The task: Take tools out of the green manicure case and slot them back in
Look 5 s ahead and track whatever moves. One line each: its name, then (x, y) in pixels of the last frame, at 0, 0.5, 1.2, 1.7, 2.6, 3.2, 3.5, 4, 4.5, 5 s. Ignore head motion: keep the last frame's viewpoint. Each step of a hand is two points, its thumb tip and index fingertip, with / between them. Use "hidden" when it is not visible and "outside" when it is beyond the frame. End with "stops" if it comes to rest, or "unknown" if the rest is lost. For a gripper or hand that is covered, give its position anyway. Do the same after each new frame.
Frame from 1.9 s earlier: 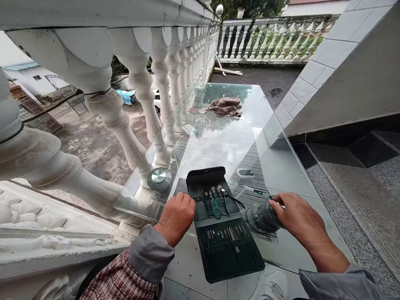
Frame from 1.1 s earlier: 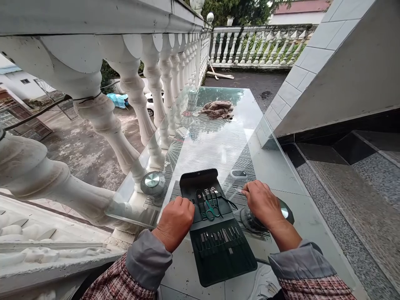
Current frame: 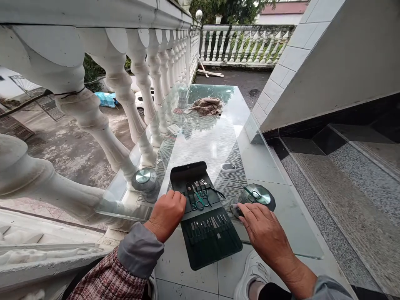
green-handled nail clipper: hidden hidden (207, 225) (183, 199) (184, 201) (185, 203) (185, 203) (184, 203) (183, 197) (183, 196)
left hand: (177, 201)/(179, 206) (175, 197)/(174, 202) (166, 198)/(169, 204) (175, 199)/(174, 203) stops
right hand: (241, 216)/(238, 203) (250, 249)/(246, 232) (209, 233)/(206, 219) (190, 209)/(182, 204) (185, 211)/(184, 207) (189, 209)/(186, 204) (188, 205)/(187, 205) (186, 206)/(186, 203) (185, 202)/(186, 199) (239, 189)/(242, 185)

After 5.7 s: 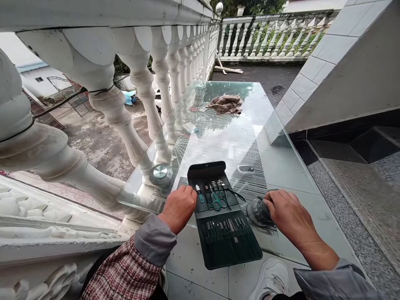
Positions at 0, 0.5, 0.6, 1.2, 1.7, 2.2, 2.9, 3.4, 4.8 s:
small green manicure scissors: hidden hidden hidden hidden (285, 240) (203, 212) (195, 209) (197, 202) (199, 200)
right hand: (266, 200)/(267, 204) (260, 201)/(263, 202) (259, 201)/(262, 205) (269, 252)/(266, 227) (299, 253)/(290, 241) (213, 228)/(199, 219) (201, 220)/(195, 216) (202, 207)/(203, 211) (238, 197)/(236, 191)

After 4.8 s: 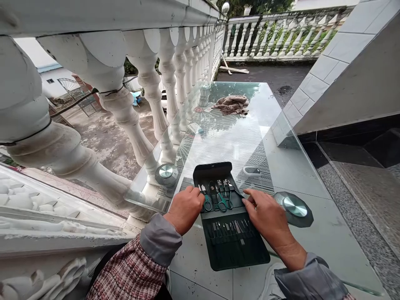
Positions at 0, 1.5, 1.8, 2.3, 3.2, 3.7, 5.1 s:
dark green cuticle nipper: (236, 193) (229, 188) (235, 192) (235, 192) (233, 189) (229, 187) (235, 191)
right hand: (245, 199)/(242, 192) (232, 197)/(229, 191) (250, 196)/(246, 192) (244, 197)/(242, 194) (231, 206)/(235, 192) (228, 192)/(226, 178) (248, 201)/(247, 198)

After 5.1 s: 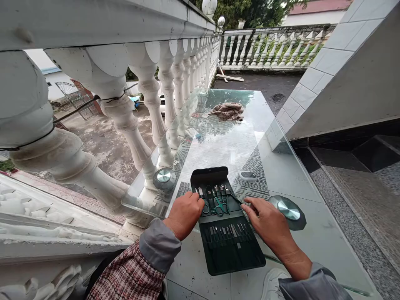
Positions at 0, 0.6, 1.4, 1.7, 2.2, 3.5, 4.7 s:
green manicure case: (224, 219) (224, 219) (224, 219) (224, 219) (224, 219) (221, 197) (220, 198)
dark green cuticle nipper: (232, 196) (232, 196) (231, 196) (231, 179) stops
left hand: (194, 205)/(197, 209) (194, 205)/(196, 208) (194, 204)/(197, 209) (203, 204)/(200, 209) (209, 204)/(205, 207) (223, 207)/(220, 210) (258, 264)/(261, 250)
right hand: (244, 205)/(244, 202) (240, 202)/(238, 198) (238, 203)/(237, 204) (286, 199)/(279, 191) (234, 255)/(233, 252) (257, 213)/(255, 206) (251, 211)/(249, 213)

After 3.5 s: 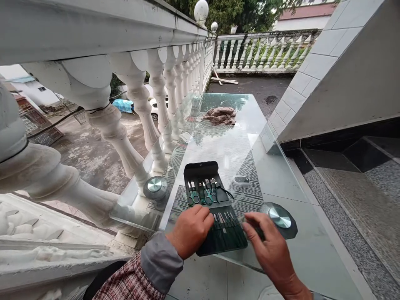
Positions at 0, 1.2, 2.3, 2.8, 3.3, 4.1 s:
left hand: (212, 220)/(210, 222) (248, 281)/(251, 265) (247, 288)/(251, 272) (248, 289)/(250, 274) (247, 290)/(245, 277) (249, 289)/(248, 274)
right hand: (246, 226)/(244, 217) (241, 223)/(239, 224) (240, 239)/(239, 240) (239, 232)/(239, 231) (237, 237)/(235, 234) (241, 234)/(238, 232)

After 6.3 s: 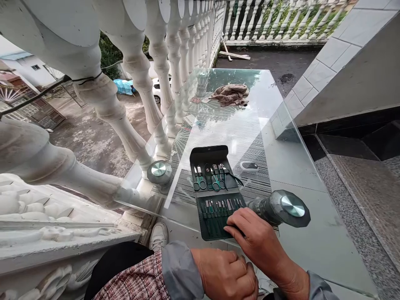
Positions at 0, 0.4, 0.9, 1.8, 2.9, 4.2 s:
left hand: (253, 297)/(252, 283) (248, 284)/(247, 272) (250, 288)/(247, 276) (254, 279)/(253, 264) (250, 277)/(252, 262) (238, 267)/(242, 254)
right hand: (230, 224)/(231, 230) (226, 224)/(229, 229) (229, 220)/(224, 230) (250, 210)/(245, 206) (254, 225)/(245, 218) (250, 223)/(243, 222)

